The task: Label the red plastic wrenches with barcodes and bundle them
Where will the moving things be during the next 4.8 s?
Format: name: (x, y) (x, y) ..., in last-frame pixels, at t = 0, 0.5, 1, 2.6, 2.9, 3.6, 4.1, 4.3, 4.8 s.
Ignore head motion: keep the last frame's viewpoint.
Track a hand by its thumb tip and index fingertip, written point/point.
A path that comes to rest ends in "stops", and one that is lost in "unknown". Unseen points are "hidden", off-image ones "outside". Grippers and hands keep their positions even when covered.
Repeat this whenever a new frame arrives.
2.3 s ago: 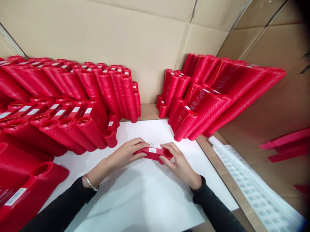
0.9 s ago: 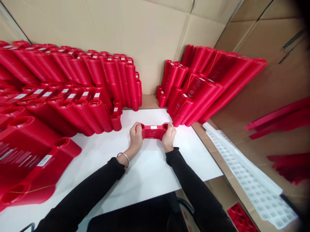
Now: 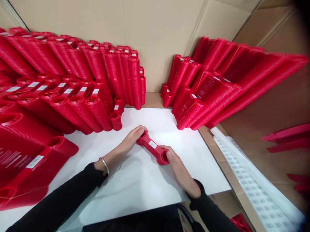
stack of red plastic wrenches: (153, 147) (154, 166) (151, 180) (139, 188) (139, 186) (140, 181) (144, 191) stops
yellow rubber band: hidden hidden hidden hidden (176, 162) (169, 155) (164, 181) (161, 192) outside
left hand: (145, 127)/(147, 133) (152, 139)/(155, 143) (154, 148)/(157, 157) (127, 161)/(134, 167) unknown
right hand: (167, 149)/(158, 148) (168, 157)/(158, 147) (154, 169)/(152, 154) unknown

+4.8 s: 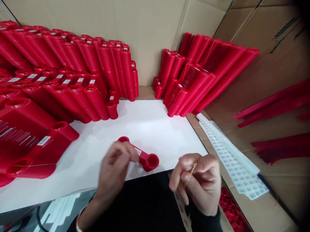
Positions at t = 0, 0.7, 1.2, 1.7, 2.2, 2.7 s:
stack of red plastic wrenches: (139, 154) (138, 157) (140, 168) (139, 166) (143, 129) (144, 108)
yellow rubber band: (191, 173) (155, 166) (156, 185) (156, 181) (158, 130) (155, 107)
left hand: (128, 152)/(125, 161) (129, 144)/(130, 144) (132, 151)/(134, 151) (131, 148)/(133, 149) (121, 125)/(116, 114) unknown
right hand: (184, 169)/(194, 167) (147, 173)/(153, 161) (148, 186)/(153, 177) (145, 189)/(157, 172) (161, 131)/(157, 125) (160, 99)/(157, 94)

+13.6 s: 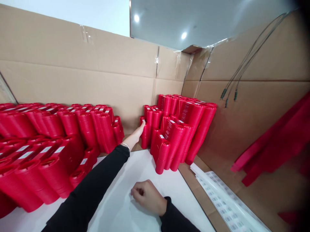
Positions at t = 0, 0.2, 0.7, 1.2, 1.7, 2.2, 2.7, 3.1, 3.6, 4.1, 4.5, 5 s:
stack of red plastic wrenches: (84, 166) (84, 166) (84, 166) (89, 167) (95, 187) (93, 193) (108, 195) (116, 191) (117, 190) (114, 190) (117, 187) (112, 190)
yellow rubber band: hidden hidden hidden hidden hidden (84, 203) (100, 202) (109, 198) (109, 194) (106, 189) (110, 191) (111, 199)
right hand: (135, 192)/(132, 200) (135, 192)/(132, 200) (135, 189)/(134, 198) (132, 187)/(131, 190) (128, 188)/(130, 170) (112, 187)/(113, 174) (130, 172)/(127, 167) (136, 168)/(132, 165) (136, 168)/(137, 161) (135, 171)/(136, 164) (138, 166)/(138, 159) (133, 159)/(129, 147)

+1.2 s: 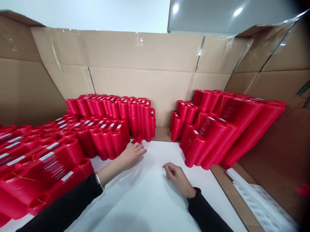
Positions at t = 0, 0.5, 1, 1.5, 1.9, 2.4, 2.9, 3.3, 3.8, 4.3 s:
stack of red plastic wrenches: (136, 142) (141, 156) (140, 159) (150, 164) (156, 163) (157, 163) (154, 163) (157, 161) (158, 159) (158, 154)
yellow rubber band: hidden hidden (133, 164) (142, 168) (149, 168) (148, 165) (146, 161) (150, 163) (154, 167) (155, 162)
left hand: (140, 155)/(145, 152) (134, 166)/(140, 158) (134, 158)/(133, 151) (142, 158)/(140, 155) (147, 157)/(147, 154) (146, 154)/(146, 149) (143, 151)/(144, 147) (143, 151)/(148, 147) (149, 158)/(162, 168) (152, 161)/(158, 162)
right hand: (165, 167)/(163, 170) (162, 167)/(163, 154) (151, 161)/(151, 153) (165, 154)/(161, 150) (170, 153)/(166, 150) (171, 153)/(170, 148) (170, 154)/(169, 150) (173, 151)/(173, 146) (173, 143)/(169, 133) unknown

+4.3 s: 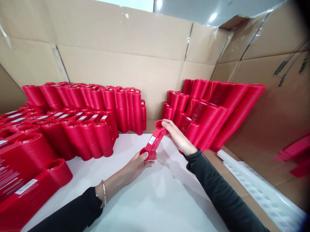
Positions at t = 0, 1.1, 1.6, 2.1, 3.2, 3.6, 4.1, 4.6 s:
stack of red plastic wrenches: (154, 142) (152, 155) (154, 162) (159, 154) (152, 158) (149, 174) (148, 178) (148, 179)
yellow rubber band: (151, 153) (160, 192) (173, 194) hidden hidden hidden hidden hidden
left hand: (147, 152)/(153, 152) (127, 195)/(176, 207) unknown

